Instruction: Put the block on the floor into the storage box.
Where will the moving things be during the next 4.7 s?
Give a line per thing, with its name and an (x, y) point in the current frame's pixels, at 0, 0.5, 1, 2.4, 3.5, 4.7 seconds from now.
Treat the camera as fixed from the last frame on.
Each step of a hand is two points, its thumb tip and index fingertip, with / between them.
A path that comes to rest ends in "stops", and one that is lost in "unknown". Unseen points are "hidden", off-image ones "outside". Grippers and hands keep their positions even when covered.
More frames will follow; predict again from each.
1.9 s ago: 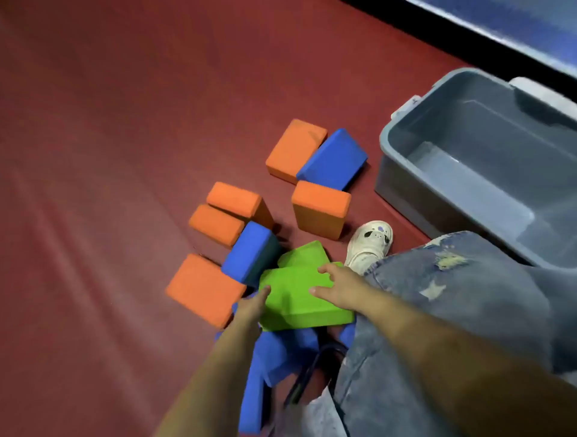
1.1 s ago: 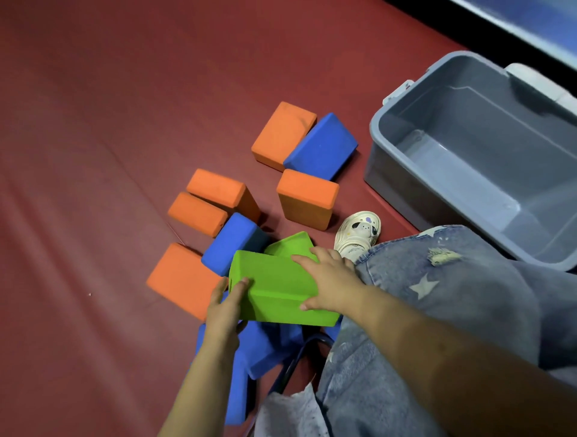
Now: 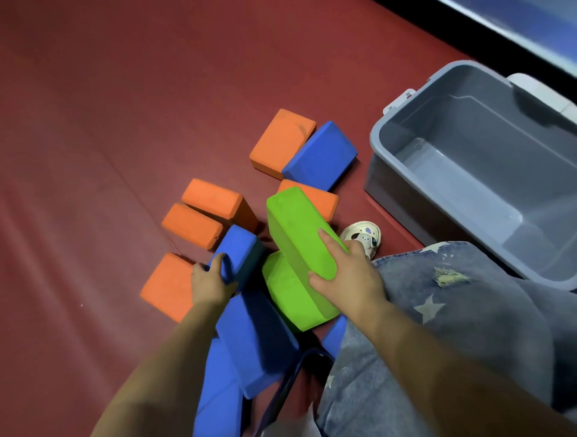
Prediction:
green foam block: (304, 241) (306, 242) (331, 179) (522, 206) stops
blue foam block: (238, 254) (235, 247) (262, 196) (467, 196) stops
orange foam block: (192, 226) (192, 226) (192, 226) (192, 226) (195, 226) (389, 164)
left hand: (236, 283)/(222, 255) (238, 281)/(227, 249) (273, 246)/(231, 205) (355, 192)/(338, 183) (220, 213)/(200, 219) (312, 202)/(291, 187)
right hand: (309, 271)/(321, 224) (313, 264)/(330, 219) (376, 226)/(419, 176) (414, 204)/(426, 168) (304, 240)/(308, 234) (365, 183)/(433, 158)

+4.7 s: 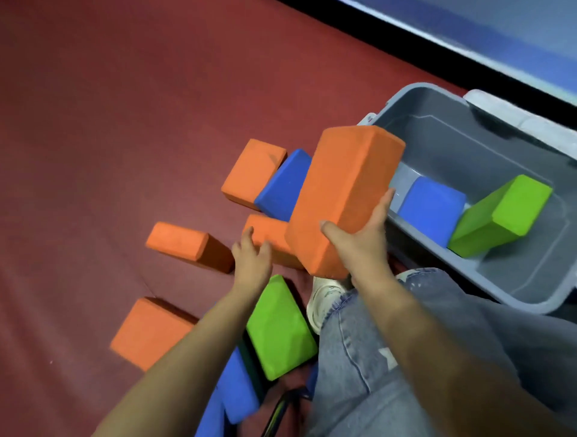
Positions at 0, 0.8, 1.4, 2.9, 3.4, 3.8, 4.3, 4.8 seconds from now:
orange foam block: (344, 198) (393, 187) (464, 153) (423, 198) stops
orange foam block: (273, 239) (268, 236) (383, 154) (393, 155) stops
blue foam block: (238, 383) (238, 383) hidden (233, 347) (200, 319) (259, 265) (283, 262) (296, 269)
orange foam block: (189, 246) (189, 246) (189, 246) (189, 246) (189, 246) (194, 232) (192, 205) (169, 201)
left hand: (273, 240)/(253, 225) (278, 241)/(241, 227) (444, 132)/(370, 118) (256, 368)/(213, 367) (160, 348)/(187, 331) (176, 230)/(153, 234) (252, 193)/(235, 176) (282, 201)/(269, 196)
right hand: (318, 222)/(387, 190) (381, 207)/(442, 175) (474, 190)/(504, 142) (244, 337)/(258, 315) (219, 318)/(243, 288) (252, 281)/(273, 250) (279, 264)/(303, 248) (298, 257)/(323, 255)

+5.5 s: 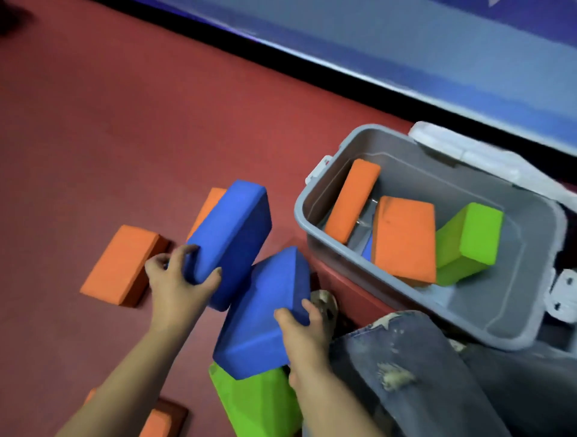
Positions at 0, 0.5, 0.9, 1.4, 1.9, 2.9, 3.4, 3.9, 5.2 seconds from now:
blue foam block: (266, 314) (417, 229) (457, 256) (488, 277) stops
blue foam block: (230, 241) (334, 164) (386, 213) (420, 231) stops
green foam block: (257, 401) (257, 401) (257, 401) (257, 401) (257, 401) (212, 363) (185, 339) (184, 371) (420, 201)
orange foam block: (155, 419) (155, 419) (155, 419) (155, 419) (155, 419) (155, 419) (155, 419) (126, 416) (362, 200)
left hand: (217, 273)/(200, 248) (371, 232)/(331, 186) (444, 220)/(400, 215) (368, 251)/(351, 240) (223, 339)/(214, 343) (194, 368)/(211, 363) (107, 408)/outside (127, 419)/outside (405, 197)/(368, 185)
right hand: (273, 310)/(296, 297) (482, 258)/(506, 231) (508, 288)/(509, 240) (435, 327)/(435, 305) (198, 346)/(210, 326) (233, 360)/(260, 331) (196, 364)/(211, 313) (194, 392)/(205, 340) (440, 234)/(453, 195)

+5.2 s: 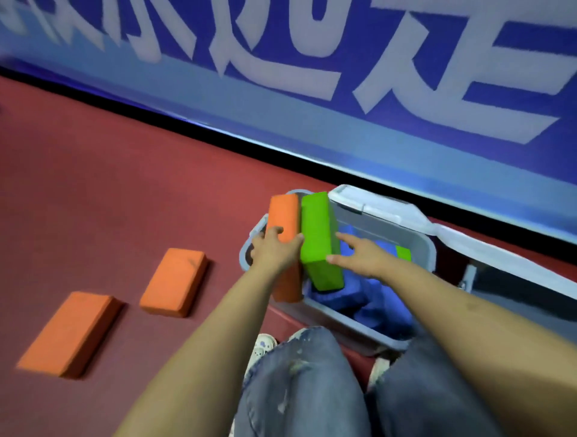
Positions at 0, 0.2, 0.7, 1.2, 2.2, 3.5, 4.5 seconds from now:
green foam block: (321, 240) (298, 220) stops
orange foam block: (285, 243) (259, 248) stops
blue foam block: outside outside outside outside outside (318, 259) (343, 258)
green foam block: outside outside outside outside outside (415, 327) (409, 243)
left hand: (301, 236)/(282, 231) (312, 264)/(298, 260) (325, 356)/(320, 365) (295, 395)/(294, 399) (309, 426)/(292, 383) (310, 278)/(246, 237) (314, 235)/(274, 222)
right hand: (326, 258)/(336, 233) (343, 269)/(349, 242) (331, 358)/(335, 326) (326, 411)/(338, 408) outside (403, 284)/(440, 238) (367, 278)/(369, 252)

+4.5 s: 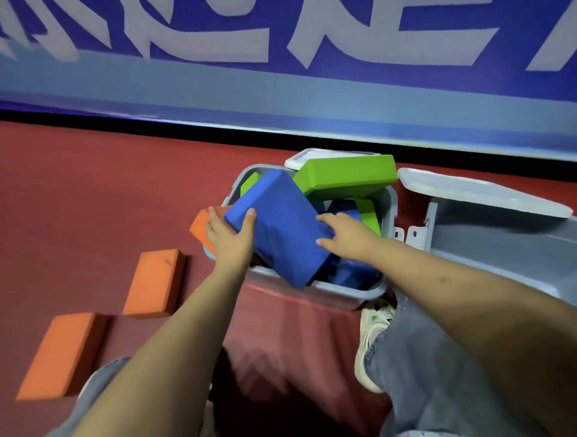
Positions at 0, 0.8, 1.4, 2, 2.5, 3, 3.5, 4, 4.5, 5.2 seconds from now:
orange foam block: (154, 283) (154, 283) (154, 283) (154, 282) (111, 299) (108, 309) (128, 330) (163, 293) outside outside
orange foam block: (61, 355) (61, 355) (61, 355) (61, 355) (62, 348) (63, 352) (41, 351) outside outside outside
left hand: (252, 211)/(212, 207) outside (95, 333)/(87, 341) (130, 301)/(132, 306) (48, 356)/(30, 374) (52, 374)/(56, 384) (48, 355)/(18, 369) (17, 336)/outside outside (469, 284)/(451, 263)
right hand: (317, 240)/(318, 214) (19, 428)/(30, 353) (133, 317)/(154, 300) (156, 302)/(177, 290) (120, 314)/(117, 293) (124, 327)/(117, 310) (133, 316)/(139, 298) (195, 280)/(208, 253) outside (487, 284)/(482, 266)

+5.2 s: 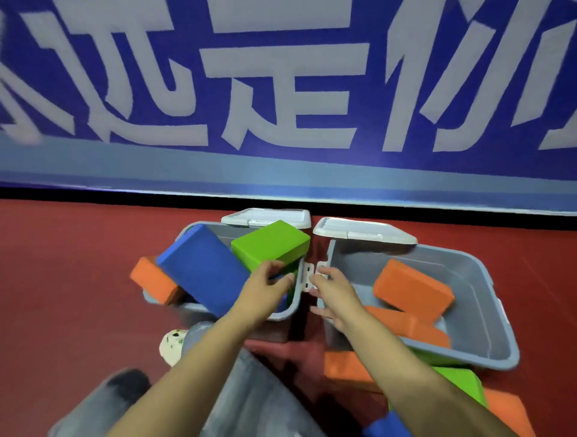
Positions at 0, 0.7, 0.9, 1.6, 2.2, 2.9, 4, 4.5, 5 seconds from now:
blue foam block: hidden outside outside outside outside (361, 307) (388, 306) (384, 275) (367, 295)
blue foam block: (388, 426) (388, 426) (388, 426) (388, 426) (388, 426) (388, 426) (442, 399) (457, 280) (455, 304)
orange foam block: (352, 369) (352, 369) (352, 369) (352, 369) (352, 369) (352, 369) (352, 369) (352, 369) (367, 360)
left hand: (292, 274)/(287, 265) outside outside outside outside (357, 356)/(326, 292) (390, 334)/(356, 295) (398, 299)/(363, 274) (381, 362)/(370, 342)
right hand: (310, 276)/(312, 267) outside outside outside (6, 419)/(13, 406) (408, 286)/(412, 275) (445, 416)/(475, 381) (453, 301)/(496, 289) (390, 380)/(412, 360)

